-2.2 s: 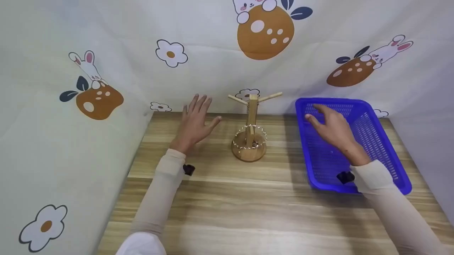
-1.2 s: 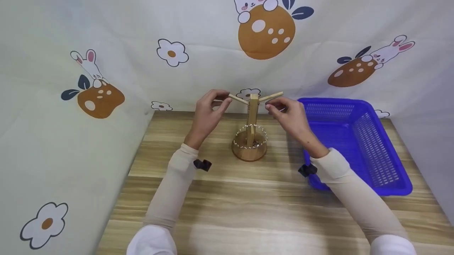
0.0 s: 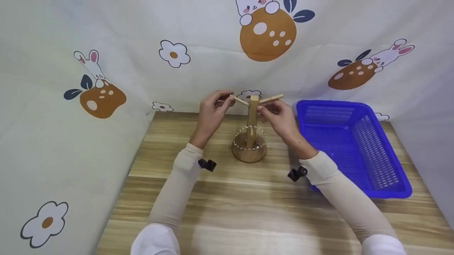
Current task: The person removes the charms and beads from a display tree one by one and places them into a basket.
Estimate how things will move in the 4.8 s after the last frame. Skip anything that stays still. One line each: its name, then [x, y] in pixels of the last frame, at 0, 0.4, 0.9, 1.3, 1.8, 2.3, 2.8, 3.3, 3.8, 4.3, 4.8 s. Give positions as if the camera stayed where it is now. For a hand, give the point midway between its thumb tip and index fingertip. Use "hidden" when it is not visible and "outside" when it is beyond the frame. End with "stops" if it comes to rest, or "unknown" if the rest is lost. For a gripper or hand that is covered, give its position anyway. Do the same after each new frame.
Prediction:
thin silver chain necklace with charm: [258, 126] [259, 125] [267, 123] [277, 123] [283, 119] [293, 114] [305, 106] [320, 102] [335, 98] [350, 99] [358, 102]
right hand: [256, 109] [260, 108] [273, 104] [282, 98] [290, 94] [302, 84] [316, 74] [335, 67] [354, 63] [372, 66] [382, 71]

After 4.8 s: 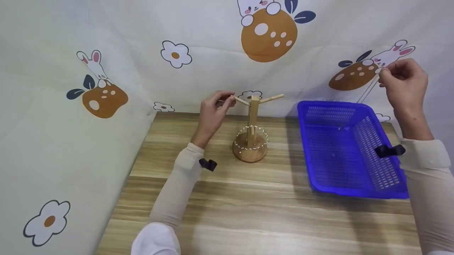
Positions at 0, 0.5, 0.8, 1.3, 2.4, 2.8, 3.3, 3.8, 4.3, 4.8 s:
thin silver chain necklace with charm: [359, 103] [362, 109] [362, 112] [357, 121] [349, 133] [346, 136] [345, 138] stops
right hand: [383, 72] [386, 80] [385, 85] [380, 95] [362, 114] [356, 121] [349, 130] [346, 135] [342, 133] [323, 125]

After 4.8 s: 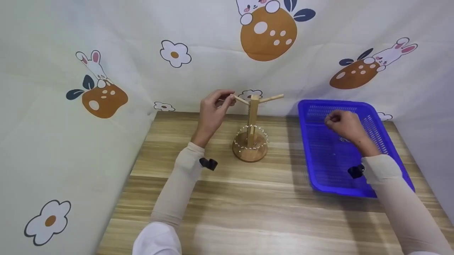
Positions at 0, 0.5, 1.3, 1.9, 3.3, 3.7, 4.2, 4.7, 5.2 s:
right hand: [324, 124] [297, 120] [267, 125] [256, 131] [256, 132] [255, 132] [255, 132] [254, 130] [254, 127]

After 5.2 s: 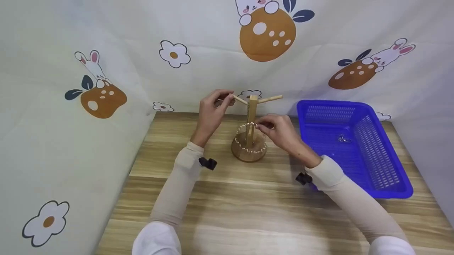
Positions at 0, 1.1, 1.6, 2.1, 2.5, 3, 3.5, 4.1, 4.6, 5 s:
white pearl bead necklace: [250, 137] [250, 130] [252, 128] [258, 125] [264, 123] [273, 119] [281, 116] [295, 112] [310, 112] [317, 113]
right hand: [253, 128] [255, 118] [257, 115] [264, 111] [271, 109] [281, 104] [293, 100] [309, 96] [324, 96] [333, 97]

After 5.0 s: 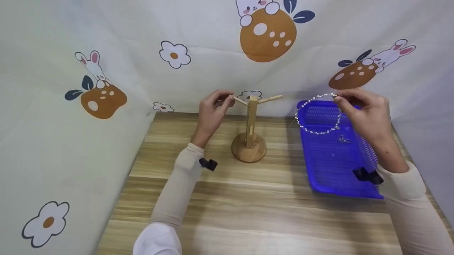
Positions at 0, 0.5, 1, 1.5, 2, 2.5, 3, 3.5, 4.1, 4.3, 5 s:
white pearl bead necklace: [318, 113] [327, 114] [332, 111] [334, 114] [333, 118] [331, 124] [331, 129] [333, 131] [337, 133] stops
right hand: [333, 98] [343, 98] [349, 96] [350, 99] [347, 105] [342, 112] [340, 119] [344, 122] [352, 124] [353, 125] [354, 127]

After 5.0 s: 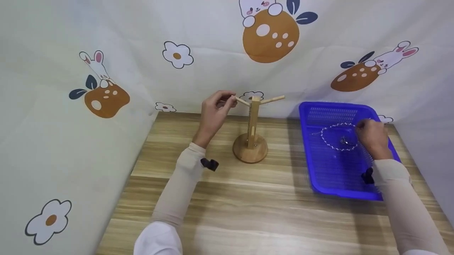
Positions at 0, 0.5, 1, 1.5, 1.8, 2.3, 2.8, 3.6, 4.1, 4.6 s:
left hand: [233, 98] [233, 98] [233, 98] [233, 98] [233, 98] [232, 98] [231, 97] [232, 97] [239, 90] [248, 86]
right hand: [356, 129] [358, 130] [359, 130] [352, 123] [335, 112] [303, 101] [282, 97] [278, 101] [280, 107] [270, 116]

